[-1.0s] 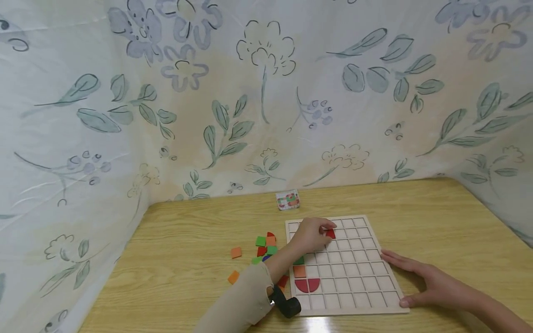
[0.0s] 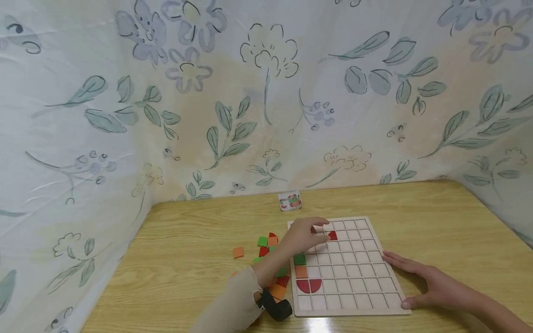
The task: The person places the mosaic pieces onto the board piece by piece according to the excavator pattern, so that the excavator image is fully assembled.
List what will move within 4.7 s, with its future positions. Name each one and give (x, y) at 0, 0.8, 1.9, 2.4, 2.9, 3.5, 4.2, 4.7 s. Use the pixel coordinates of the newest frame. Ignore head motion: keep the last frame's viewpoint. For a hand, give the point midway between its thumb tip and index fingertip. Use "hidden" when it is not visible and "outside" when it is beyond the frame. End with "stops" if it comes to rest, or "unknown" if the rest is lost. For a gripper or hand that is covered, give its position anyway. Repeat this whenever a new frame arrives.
orange square tile: (238, 252) (238, 252) (238, 253) (238, 252) (237, 250) (263, 240) (313, 233) (338, 233)
left hand: (331, 231) (246, 235) (240, 253) (241, 253) (241, 250) (267, 239) (318, 233) (343, 234)

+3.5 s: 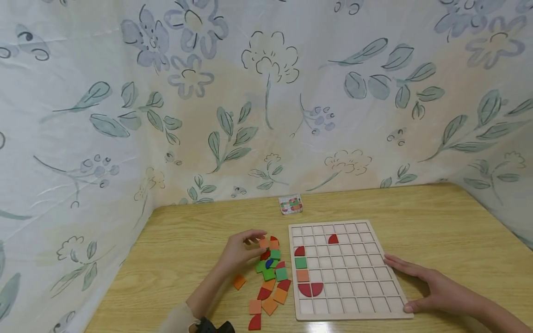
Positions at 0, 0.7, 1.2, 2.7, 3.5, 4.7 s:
orange square tile: (265, 243) (314, 236) (339, 236) (344, 239) stops
left hand: (268, 243) (319, 236) (344, 237) (312, 228) (277, 240) (283, 238)

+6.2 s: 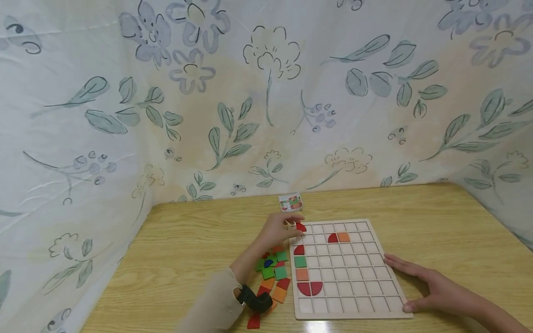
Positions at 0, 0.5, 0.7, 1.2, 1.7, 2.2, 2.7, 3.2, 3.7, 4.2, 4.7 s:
red quarter-circle tile: (301, 227) (337, 231) (347, 234) (355, 237) stops
left hand: (306, 227) (343, 231) (353, 235) (361, 237) (360, 236) (354, 237) (314, 240) (274, 248) (265, 252) (259, 251) (256, 252)

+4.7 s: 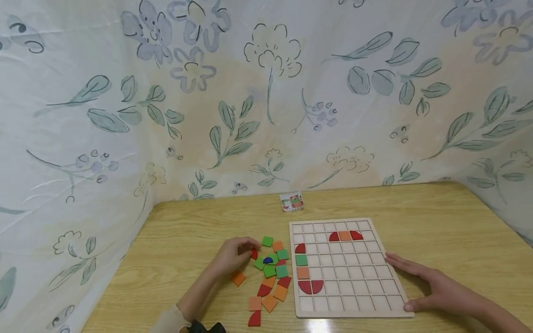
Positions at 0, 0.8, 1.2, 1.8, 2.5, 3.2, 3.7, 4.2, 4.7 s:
red quarter-circle tile: (254, 253) (253, 252) (252, 255) (253, 247) (297, 243) (343, 244) (348, 246) stops
left hand: (257, 251) (258, 251) (258, 255) (258, 248) (302, 244) (350, 246) (354, 248) stops

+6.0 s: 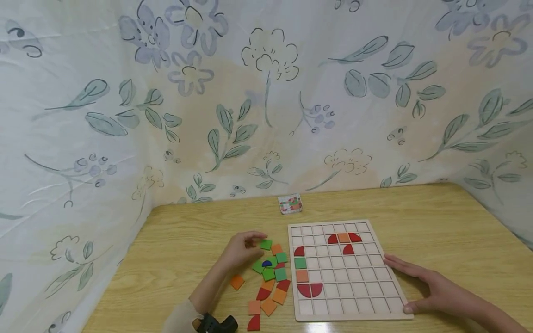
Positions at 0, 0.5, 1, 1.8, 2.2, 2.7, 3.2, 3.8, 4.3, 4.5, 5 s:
green square tile: (266, 244) (265, 245) (261, 244) (293, 240) (311, 243) (333, 248) stops
left hand: (268, 245) (268, 246) (264, 246) (295, 242) (315, 245) (336, 250) (337, 249) (335, 247) (309, 247) (289, 247) (266, 263)

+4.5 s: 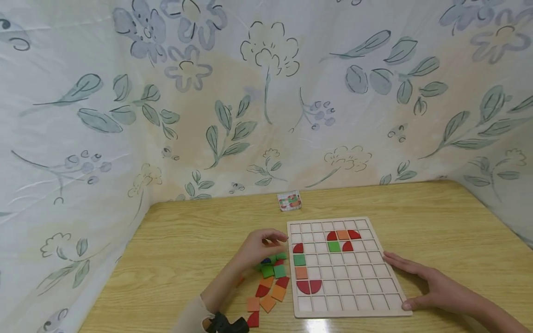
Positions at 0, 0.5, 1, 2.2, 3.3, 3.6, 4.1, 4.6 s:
green square tile: hidden hidden (257, 265) (264, 259) (333, 253) (336, 257) stops
left hand: (289, 245) (266, 260) (265, 263) (268, 259) (339, 256) (343, 260) (341, 259) (331, 253)

